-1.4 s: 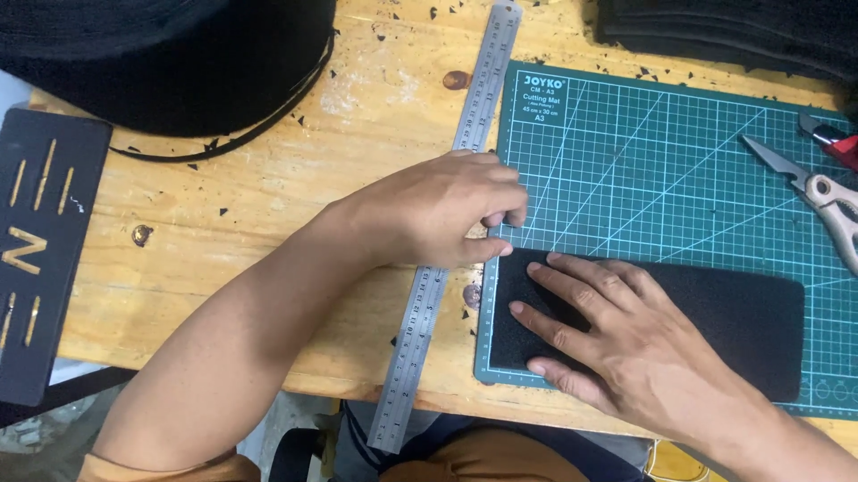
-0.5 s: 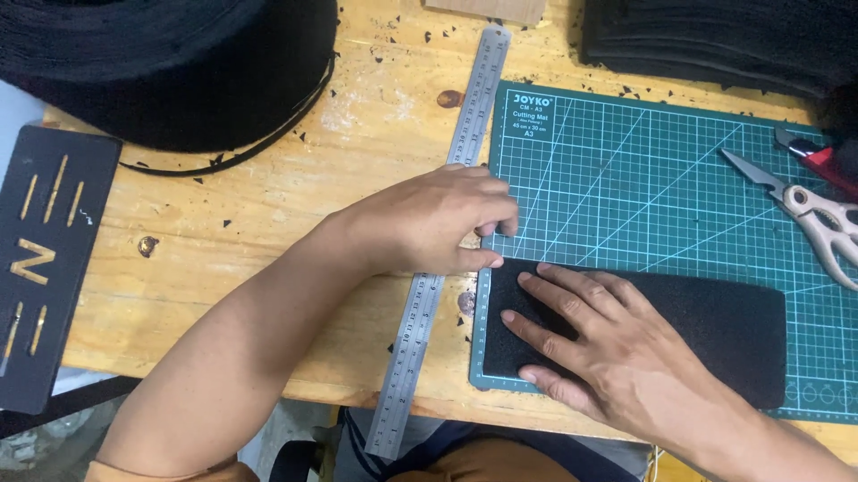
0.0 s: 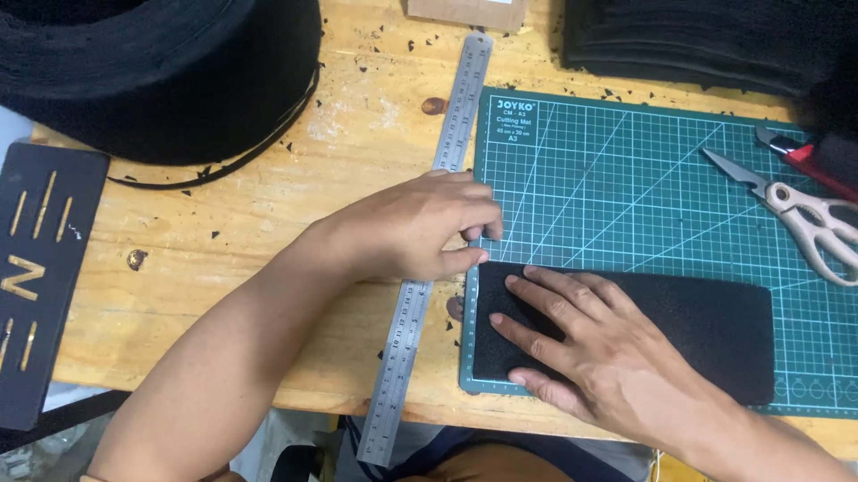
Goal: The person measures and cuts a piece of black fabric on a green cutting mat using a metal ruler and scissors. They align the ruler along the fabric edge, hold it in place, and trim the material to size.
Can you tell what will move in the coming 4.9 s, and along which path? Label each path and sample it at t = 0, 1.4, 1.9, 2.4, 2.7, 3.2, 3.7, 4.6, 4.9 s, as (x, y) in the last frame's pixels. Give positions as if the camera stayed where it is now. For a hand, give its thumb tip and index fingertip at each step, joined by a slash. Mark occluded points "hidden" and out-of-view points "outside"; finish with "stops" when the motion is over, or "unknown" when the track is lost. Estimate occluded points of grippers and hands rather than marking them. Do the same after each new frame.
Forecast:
black rectangular fabric piece: (625, 335) (579, 285) (551, 303) (544, 187) (473, 200) (444, 253) (435, 239) (436, 236) (441, 243)
left hand: (487, 260)/(487, 248) (531, 208)/(510, 223) (533, 208)/(538, 185) (464, 188)/(450, 175) (506, 184)/(471, 100) (535, 204)/(541, 189) (516, 181)/(500, 188) (523, 181)/(501, 185) (535, 200)/(516, 192)
right hand: (512, 378)/(492, 318) (631, 253)/(638, 244) (640, 240)/(655, 251) (663, 205)/(682, 199) (611, 236)/(615, 222) (590, 254)/(581, 246) (776, 197)/(807, 176) (626, 246)/(633, 202) (600, 245)/(605, 237)

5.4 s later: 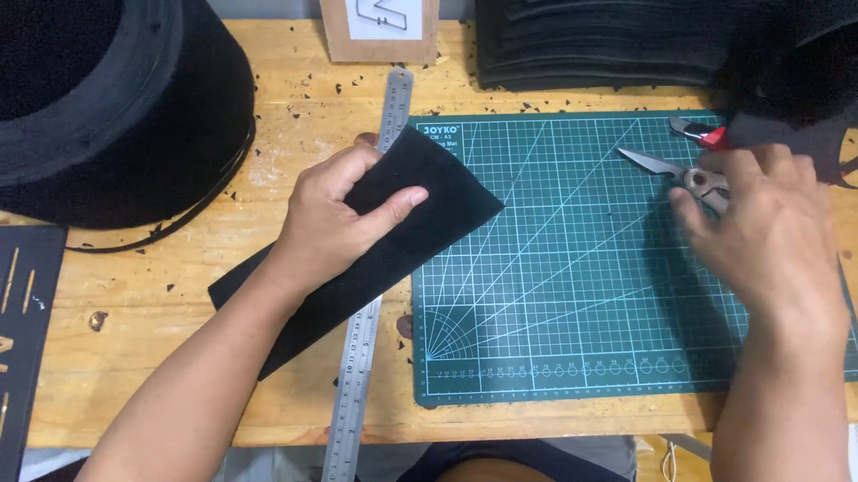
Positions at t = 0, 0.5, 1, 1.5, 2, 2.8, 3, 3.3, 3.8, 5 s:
black rectangular fabric piece: (354, 249) (355, 253) (356, 254) (381, 264) (426, 180) (423, 172) (395, 160) (383, 162) (392, 169) (574, 271)
beige-handled scissors: (706, 187) (698, 194) (632, 199) (589, 246) (623, 233) (564, 240) (588, 227) (622, 213) (653, 178) (670, 183)
left hand: (418, 194)/(394, 181) (420, 198)/(393, 189) (422, 201)/(406, 179) (462, 227)/(448, 180) (522, 311)/(490, 321) (473, 230)/(486, 232) (462, 210)/(477, 207) (459, 207)/(476, 214) (470, 223)/(488, 246) (444, 269)/(455, 225)
right hand: (680, 193)/(715, 165) (702, 208)/(690, 187) (622, 221)/(634, 176) (542, 261)/(542, 224) (562, 221)/(578, 229) (522, 260)/(508, 220) (551, 240)/(534, 188) (591, 218)/(589, 161) (644, 197)/(655, 144) (680, 276)/(671, 203)

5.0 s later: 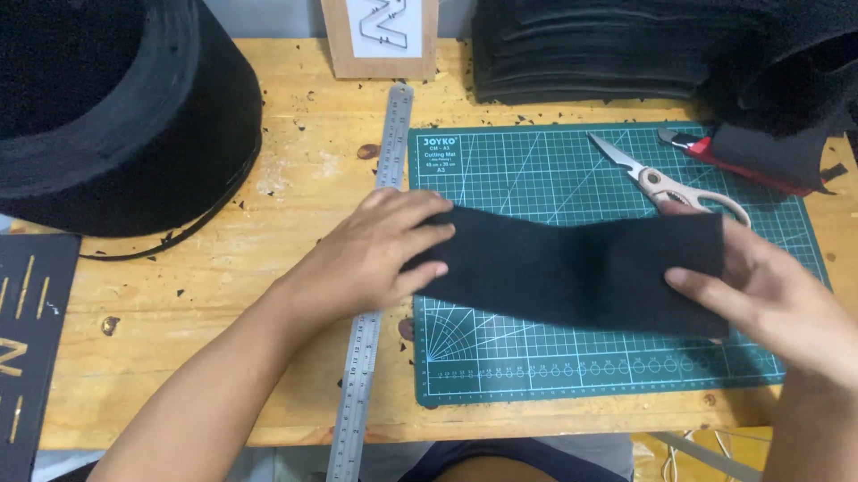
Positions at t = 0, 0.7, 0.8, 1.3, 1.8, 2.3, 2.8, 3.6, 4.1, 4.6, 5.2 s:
black rectangular fabric piece: (570, 274) (574, 333) (572, 334) (571, 329) (566, 330) (561, 326) (555, 323) (542, 325) stops
left hand: (445, 272)/(455, 231) (469, 359)/(467, 313) (468, 359)/(467, 312) (334, 338)/(397, 322) (414, 350)/(432, 303) (397, 311)/(407, 276) (396, 331)/(430, 292) (395, 334)/(421, 291) stops
right hand: (671, 278)/(662, 209) (537, 383)/(523, 327) (499, 382)/(480, 331) (506, 369)/(478, 330) (500, 369)/(477, 332) (463, 367)/(452, 321) (466, 364)/(439, 316) (456, 364)/(427, 318) stops

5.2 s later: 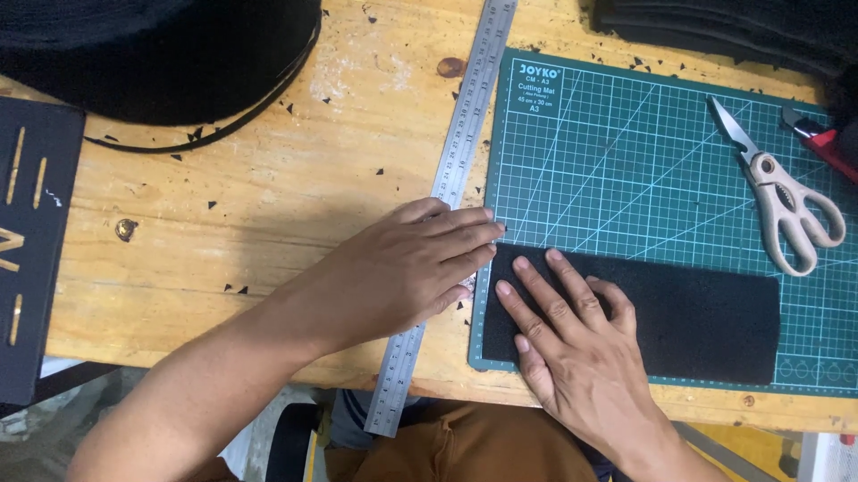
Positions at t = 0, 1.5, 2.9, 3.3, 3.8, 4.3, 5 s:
black rectangular fabric piece: (633, 316) (593, 253) (662, 302) (651, 311) (640, 315) (633, 315) (631, 316)
left hand: (459, 290)/(494, 251) (477, 296)/(494, 260) (492, 320)/(505, 288) (469, 296)/(504, 266) (460, 289)/(499, 266) (463, 286)/(497, 270) (459, 279)/(493, 253)
right hand: (519, 337)/(498, 285) (514, 375)/(480, 352) (598, 303)/(616, 264) (569, 331)/(560, 285) (526, 343)/(525, 285) (521, 340)/(511, 287) (519, 340)/(507, 287)

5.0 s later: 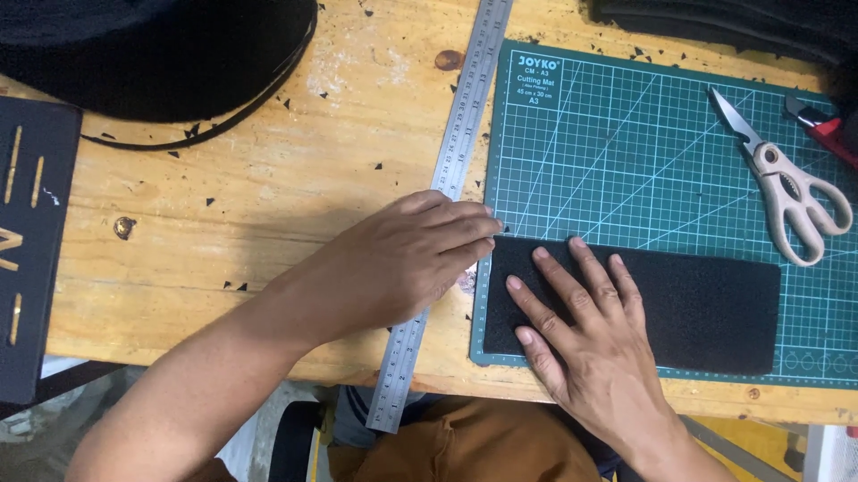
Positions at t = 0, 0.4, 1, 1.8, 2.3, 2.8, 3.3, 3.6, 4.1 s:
left hand: (458, 274)/(493, 247) (459, 278)/(490, 248) (456, 277)/(493, 248) (446, 275)/(496, 261) (453, 276)/(496, 262) (483, 341)/(510, 302) (485, 339)/(507, 301) (496, 329)/(514, 302) (513, 356)/(515, 303)
right hand: (520, 335)/(507, 281) (519, 336)/(507, 282) (520, 335)/(508, 281) (520, 335)/(507, 281) (519, 336)/(507, 282) (523, 335)/(515, 282) (680, 345)/(685, 293) (749, 352)/(750, 304) (756, 355)/(759, 306)

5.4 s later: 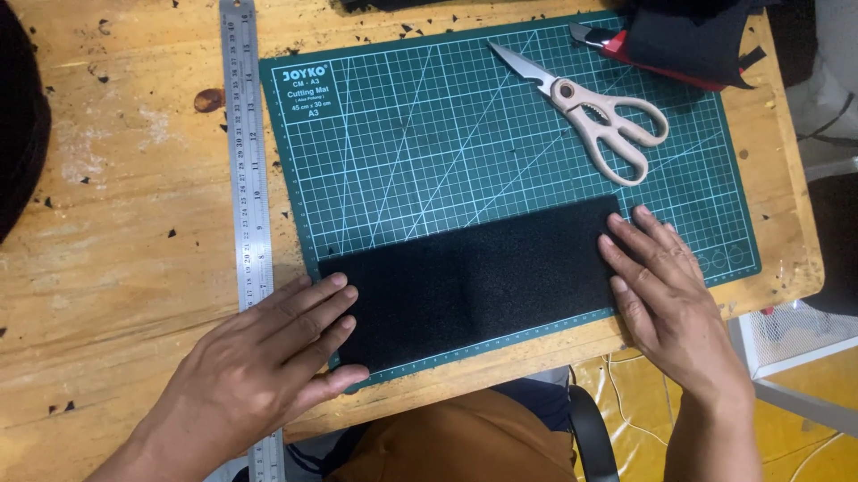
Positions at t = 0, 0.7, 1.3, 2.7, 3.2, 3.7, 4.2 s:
left hand: (364, 379)/(351, 326) (366, 378)/(351, 325) (367, 373)/(349, 326) (322, 389)/(348, 328) (329, 380)/(349, 325) stops

